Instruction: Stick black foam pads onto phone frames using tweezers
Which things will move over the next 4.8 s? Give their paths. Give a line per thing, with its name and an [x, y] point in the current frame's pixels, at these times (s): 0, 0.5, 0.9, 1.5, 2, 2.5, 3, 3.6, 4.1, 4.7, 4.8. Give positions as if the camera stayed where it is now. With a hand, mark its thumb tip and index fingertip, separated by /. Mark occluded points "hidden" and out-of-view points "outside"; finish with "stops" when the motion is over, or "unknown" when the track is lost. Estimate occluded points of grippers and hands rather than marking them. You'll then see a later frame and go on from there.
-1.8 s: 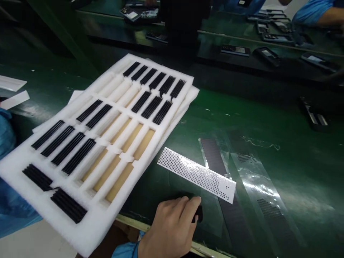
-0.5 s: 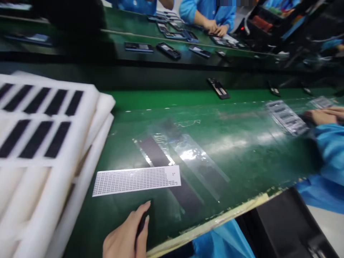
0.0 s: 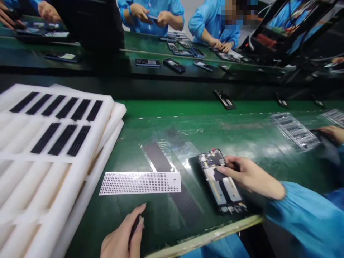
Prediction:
black tweezers: [232, 166] [223, 132] [168, 123] [154, 133] [174, 136] [181, 142] [188, 144] [190, 123] [179, 116] [190, 107] [194, 114]
open phone frame with exposed circuitry: [221, 182] [203, 171] stops
small black plastic phone module: [135, 226] [149, 212] [146, 161] [143, 158] [142, 169] [148, 180] [153, 185] [161, 152] [160, 139] [161, 136] [169, 136]
left hand: [140, 223]/[144, 207] [147, 213]/[154, 194] [136, 177]/[149, 157] [133, 172]/[146, 152] [146, 162]/[154, 152] [152, 170]/[160, 156] [152, 171]/[164, 156] [154, 168]/[164, 145] [152, 151]/[162, 133] [164, 135]/[164, 129] [172, 134]/[174, 133]
right hand: [220, 170]/[226, 174] [226, 111]/[221, 133] [164, 115]/[166, 126] [149, 129]/[150, 138] [173, 129]/[164, 137] [178, 136]/[166, 145] [183, 143]/[171, 147] [186, 116]/[184, 125] [177, 110]/[174, 120] [187, 103]/[181, 114] [191, 107]/[186, 118]

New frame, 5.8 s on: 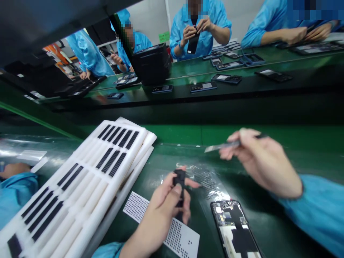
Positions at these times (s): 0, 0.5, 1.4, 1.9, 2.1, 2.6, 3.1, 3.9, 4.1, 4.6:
black tweezers: [235, 143] [195, 192] [198, 223] [197, 224] [198, 226] [261, 208] [251, 208] [272, 194] [273, 181] [274, 186]
small black plastic phone module: [179, 186] [156, 222] hidden hidden hidden [163, 250] outside [207, 256] outside outside
left hand: [181, 185]/[187, 175] [143, 235]/[162, 212] outside/[181, 238] outside/[180, 237] outside/[181, 238] [166, 255]/[172, 219] [204, 243]/[222, 253] [205, 243]/[221, 242] [211, 250]/[228, 248] outside
right hand: [239, 135]/[230, 144] [187, 188]/[191, 202] [195, 224]/[188, 226] [193, 225]/[187, 231] [194, 229]/[187, 234] [256, 201]/[245, 209] [244, 202]/[238, 217] [269, 190]/[258, 189] [279, 175]/[262, 178] [282, 180]/[261, 182]

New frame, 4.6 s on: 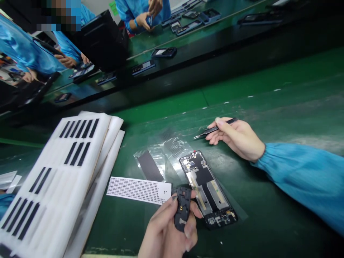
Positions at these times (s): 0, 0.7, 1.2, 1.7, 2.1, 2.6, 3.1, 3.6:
black tweezers: [215, 128] [218, 128] [215, 129] [182, 124] [170, 118] [169, 119] [168, 118] [168, 122]
small black plastic phone module: [182, 206] [212, 227] [194, 212] [171, 161] [162, 143] [161, 144] [161, 144] [153, 145]
left hand: [177, 197]/[195, 193] [203, 213]/[227, 219] [199, 216]/[208, 209] [161, 162]/[169, 151] [147, 159]/[159, 138] [148, 156]/[159, 137] [148, 157]/[158, 138] [154, 143]/[163, 142]
right hand: [216, 120]/[210, 130] [216, 116]/[210, 128] [214, 120]/[208, 128] [176, 116]/[177, 125] [164, 114]/[166, 122] [165, 117]/[165, 124] [164, 117]/[168, 128] [166, 116]/[164, 132]

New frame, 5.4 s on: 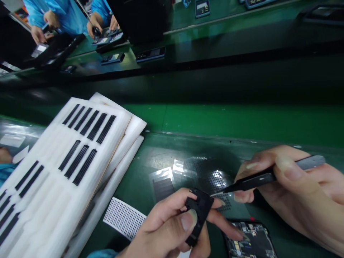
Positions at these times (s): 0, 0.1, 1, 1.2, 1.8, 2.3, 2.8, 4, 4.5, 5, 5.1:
black tweezers: hidden hidden outside outside outside outside hidden hidden outside [233, 233] [222, 223]
open phone frame with exposed circuitry: [252, 244] [252, 244] [252, 244] [252, 244] [252, 244] [252, 244] [252, 244] [252, 244] [252, 257] [290, 134] [297, 109]
small black plastic phone module: [198, 215] [198, 215] outside outside outside outside hidden hidden outside outside [159, 235]
left hand: [196, 214]/[220, 209] [196, 214]/[221, 209] outside outside outside outside unknown

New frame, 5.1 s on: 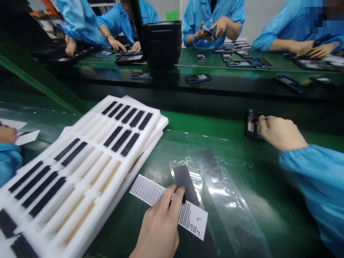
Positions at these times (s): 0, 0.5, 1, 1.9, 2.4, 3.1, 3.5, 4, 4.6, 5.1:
black tweezers: [221, 181] [191, 154] [203, 151] [223, 172] [222, 182] [228, 191] [237, 198] [271, 173] [183, 155] [202, 171]
open phone frame with exposed circuitry: [256, 125] [276, 128] [276, 128] [276, 128] [276, 128] [276, 128] [276, 128] [276, 128] hidden hidden
small black plastic phone module: [180, 195] [168, 180] [168, 180] [190, 195] [192, 202] [197, 210] [202, 219] [193, 213] [169, 179] [165, 187]
left hand: [169, 209]/[185, 188] [153, 201]/[173, 172] [161, 188]/[169, 169] [196, 192]/[201, 182] [199, 198]/[203, 187] [199, 208]/[205, 195] [203, 209]/[213, 198] [195, 205]/[205, 194] [158, 192]/[174, 171] [170, 184]/[175, 172]
right hand: [250, 116]/[255, 132] [185, 152]/[185, 161] [197, 146]/[190, 158] [219, 164]/[210, 173] [219, 177]/[208, 181] [232, 187]/[215, 189] [237, 194]/[220, 193] [268, 159]/[249, 164] [178, 151]/[178, 158] [200, 165]/[187, 167]

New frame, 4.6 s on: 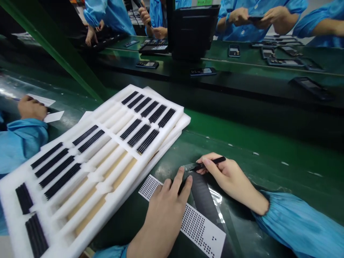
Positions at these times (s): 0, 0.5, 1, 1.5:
black tweezers: [206, 164] [247, 201] [253, 217] [263, 226]
small black plastic phone module: [183, 186] [186, 203] [193, 218] [196, 220]
left hand: [170, 198]/[189, 178] [194, 202]/[200, 186] [204, 217]/[212, 203] [205, 221]/[214, 207]
right hand: [202, 158]/[198, 165] [245, 191]/[223, 187] [247, 205]/[225, 199] [254, 208]/[233, 207]

